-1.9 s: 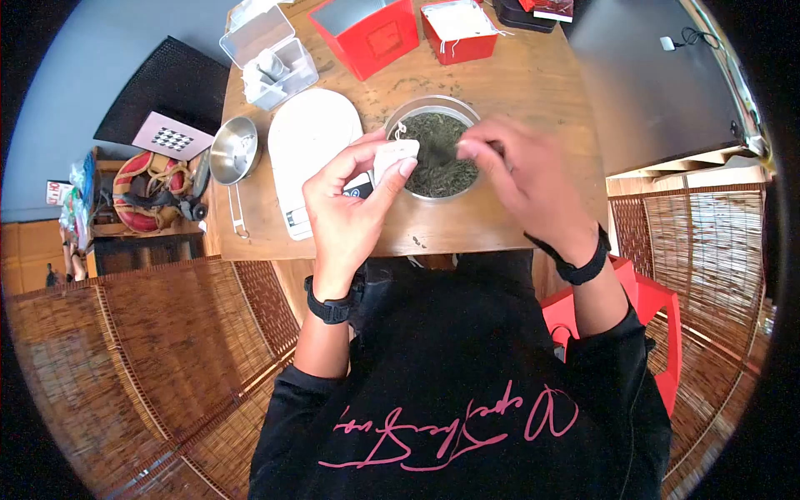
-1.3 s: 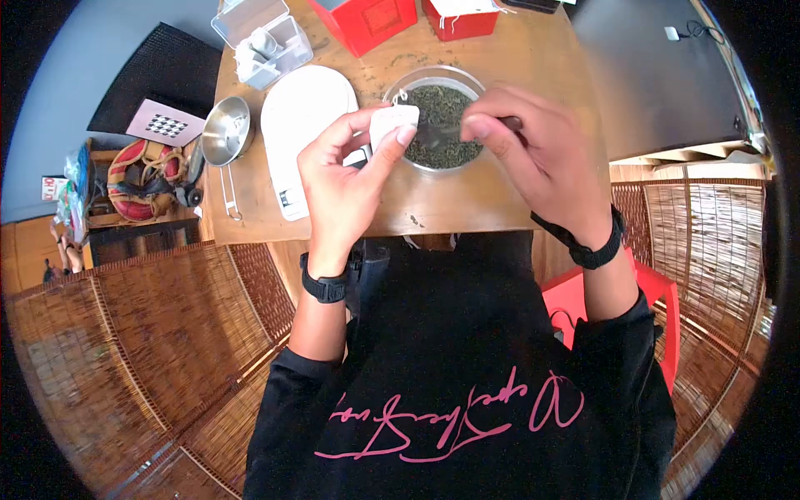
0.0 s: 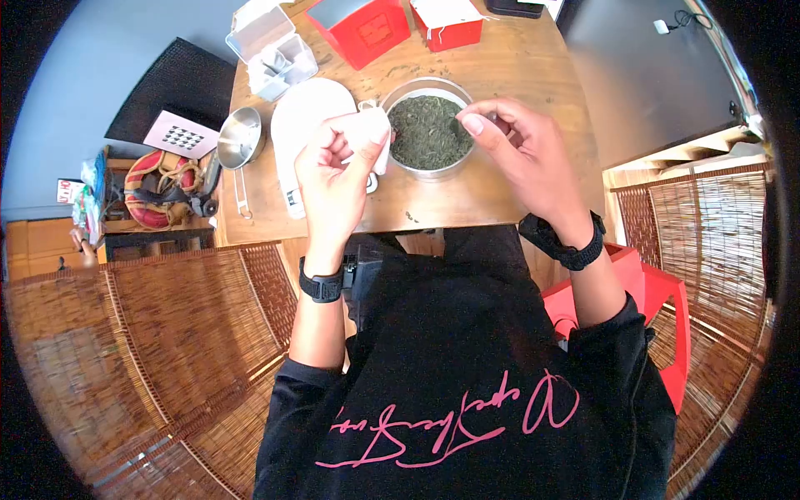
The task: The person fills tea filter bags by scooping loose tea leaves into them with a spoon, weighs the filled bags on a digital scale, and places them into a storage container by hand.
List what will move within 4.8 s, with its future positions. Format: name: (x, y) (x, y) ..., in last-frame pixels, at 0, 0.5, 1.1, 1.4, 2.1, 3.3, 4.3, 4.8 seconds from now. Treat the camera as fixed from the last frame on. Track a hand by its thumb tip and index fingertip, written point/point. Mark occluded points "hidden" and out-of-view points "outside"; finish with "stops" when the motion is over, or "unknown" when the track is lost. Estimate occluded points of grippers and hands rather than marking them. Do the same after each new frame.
white tea filter bag with drawstring: (368, 131) (365, 128) (373, 115) (373, 116) (381, 105) (416, 112) (425, 121) (414, 122)
long metal spoon: (460, 122) (476, 125) (466, 122) (460, 131) (459, 126) (500, 74) (496, 75) (471, 77)
left hand: (378, 134)/(370, 118) (397, 145)/(377, 109) (402, 134)/(388, 104) (399, 136)/(388, 105) (404, 123)/(391, 92) (431, 125)/(423, 88) (414, 114)/(416, 99) (403, 123)/(403, 114)
right hand: (467, 122)/(466, 121) (484, 105)/(475, 113) (480, 103)/(469, 117) (491, 103)/(471, 120) (481, 114)/(469, 120) (564, 33)/(538, 45) (548, 26)/(524, 45) (509, 33)/(493, 52)

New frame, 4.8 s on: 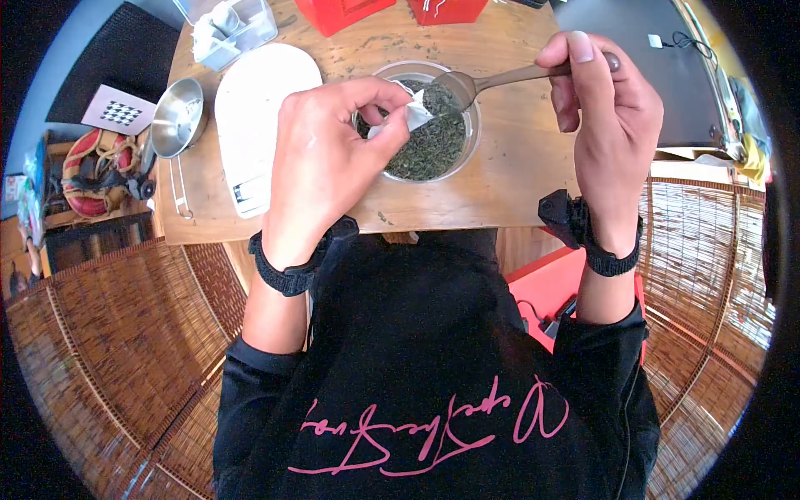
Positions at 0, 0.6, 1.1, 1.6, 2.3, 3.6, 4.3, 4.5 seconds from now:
white tea filter bag with drawstring: (414, 114) (399, 113) (409, 119) (401, 107) (396, 110) (411, 111) (392, 97) (399, 100)
long metal spoon: (512, 76) (492, 90) (499, 86) (480, 91) (491, 122) (493, 85) (457, 121) (435, 152)
left hand: (400, 113)/(400, 101) (383, 125)/(381, 117) (389, 119)/(386, 109) (379, 111)/(378, 99) (373, 116)/(372, 106) (390, 118)/(389, 106) (372, 101)/(367, 88) (377, 101)/(374, 89)
right hand: (582, 42)/(545, 54) (552, 51)/(515, 57) (560, 52)/(525, 53) (500, 73)/(492, 74) (551, 90)/(520, 104) (562, 67)/(525, 76) (487, 105)/(473, 113) (482, 114)/(465, 126)

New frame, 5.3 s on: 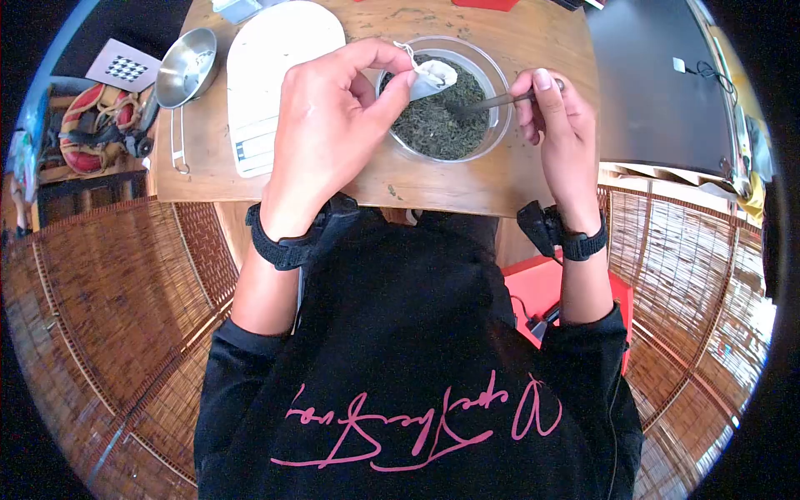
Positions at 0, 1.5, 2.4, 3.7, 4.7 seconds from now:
long metal spoon: (496, 101) (547, 61) (561, 85) (491, 101) (536, 63)
right hand: (540, 73)/(510, 89) (643, 62)/(595, 53) (648, 69)/(604, 75) (528, 76)/(497, 94) (624, 44)/(584, 50)

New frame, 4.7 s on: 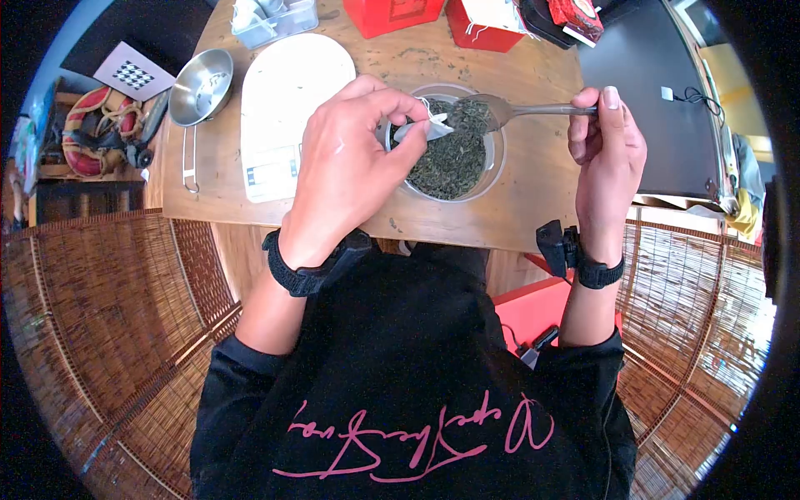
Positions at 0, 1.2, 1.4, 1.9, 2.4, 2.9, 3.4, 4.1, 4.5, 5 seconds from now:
long metal spoon: (530, 110) (538, 123) (537, 131) (542, 133) (547, 122) (528, 141) (513, 138) (534, 111) (528, 113) (523, 132)
right hand: (610, 91)/(573, 97) (610, 128)/(575, 129) (602, 134)/(569, 130) (605, 119)/(573, 124) (624, 105)/(586, 108) (610, 112)/(573, 119) (592, 121)/(559, 131) (619, 94)/(579, 106) (617, 95)/(573, 105) (605, 133)/(566, 129)

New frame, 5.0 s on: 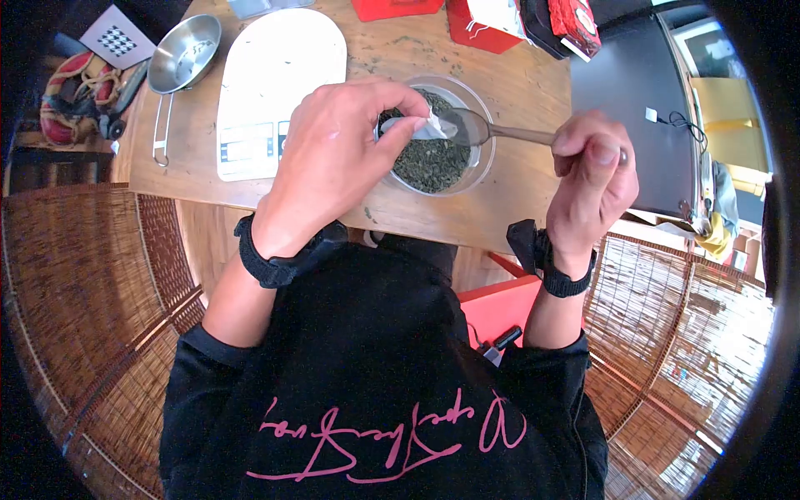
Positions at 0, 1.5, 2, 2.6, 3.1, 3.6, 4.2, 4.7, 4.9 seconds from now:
white tea filter bag with drawstring: (432, 127) (416, 156) (437, 124) (438, 134) (435, 140) (428, 140) (421, 142) (429, 140) (433, 141)
long metal spoon: (525, 134) (494, 173) (517, 167) (535, 143) (539, 154) (535, 159) (543, 160) (547, 164) (548, 164)
left hand: (415, 121)/(417, 107) (398, 157)/(393, 149) (415, 125)/(414, 116) (417, 141)/(419, 128) (420, 147)/(419, 137) stops
right hand: (608, 146)/(566, 136) (544, 165)/(512, 169) (573, 166)/(541, 168) (601, 138)/(571, 144) (609, 148)/(571, 152) (606, 155)/(575, 154) (616, 157)/(587, 155) (606, 154)/(587, 153) (609, 156)/(590, 148)

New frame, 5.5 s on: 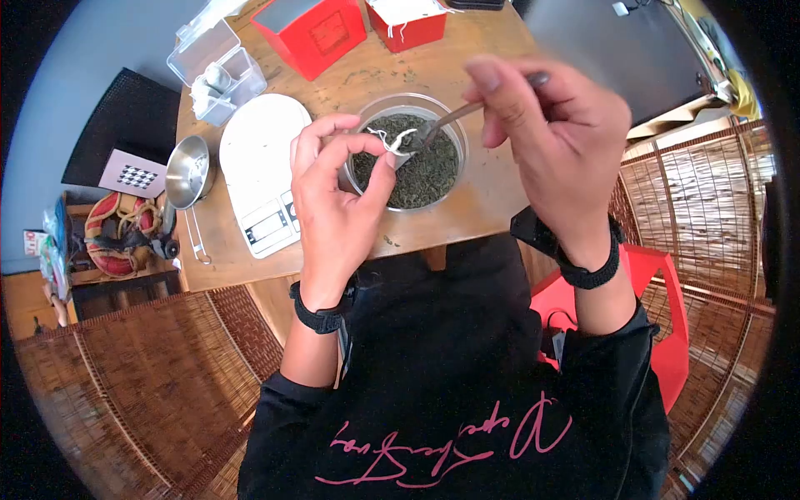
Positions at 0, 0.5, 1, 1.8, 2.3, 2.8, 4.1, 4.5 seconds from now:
white tea filter bag with drawstring: (400, 149) (403, 154) (398, 158) (391, 157) (390, 156) (378, 148) (406, 163) (407, 167)
long metal spoon: (460, 112) (445, 123) (448, 124) (446, 114) (445, 113) (452, 144) (511, 135) (502, 135)
left hand: (383, 161)/(376, 149) (385, 163)/(378, 154) (376, 163)/(371, 156) (366, 158)/(364, 153) (368, 151)/(358, 148) (357, 145)/(354, 145) (384, 161)/(379, 151) (385, 161)/(379, 155)
right hand: (473, 72)/(464, 75) (454, 84)/(449, 83) (428, 77)/(456, 89) (457, 49)/(460, 75) (457, 68)/(460, 83) (467, 131)/(462, 136) (596, 95)/(559, 118) (582, 90)/(541, 116)

